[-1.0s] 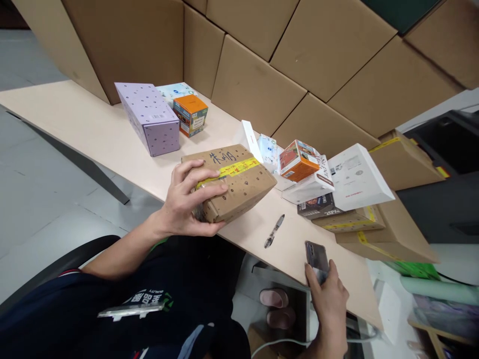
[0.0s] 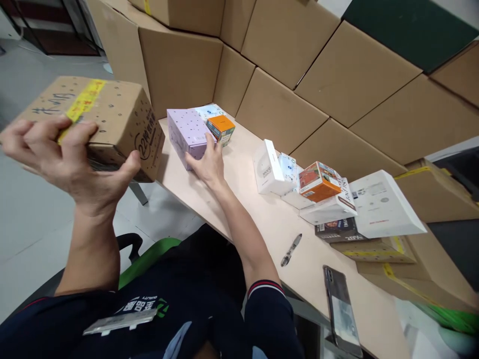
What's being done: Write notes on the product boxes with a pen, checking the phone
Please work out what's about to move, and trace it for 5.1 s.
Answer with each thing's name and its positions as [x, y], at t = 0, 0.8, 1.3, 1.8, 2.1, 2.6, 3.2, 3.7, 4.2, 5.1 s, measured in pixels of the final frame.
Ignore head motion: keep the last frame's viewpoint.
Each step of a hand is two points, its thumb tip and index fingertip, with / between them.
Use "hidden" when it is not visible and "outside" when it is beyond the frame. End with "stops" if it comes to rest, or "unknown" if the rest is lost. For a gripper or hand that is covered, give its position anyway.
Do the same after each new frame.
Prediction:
purple patterned box: [187, 136] [259, 202] [273, 202] [283, 212] [283, 211] [286, 211] [285, 207] [283, 207] [296, 200] [315, 215]
black and silver pen: [291, 249] [291, 249] [291, 249] [291, 249] [291, 249] [291, 249] [291, 249] [291, 249] [291, 249] [391, 267]
right hand: [186, 155]/[207, 134] [262, 232]/[287, 210] [280, 229]/[287, 213] [283, 243]/[297, 230] [292, 244]/[294, 230] [281, 248]/[294, 237] [281, 246]/[293, 237] [283, 244]/[294, 234] [298, 245]/[305, 244] [392, 266]/[377, 262]

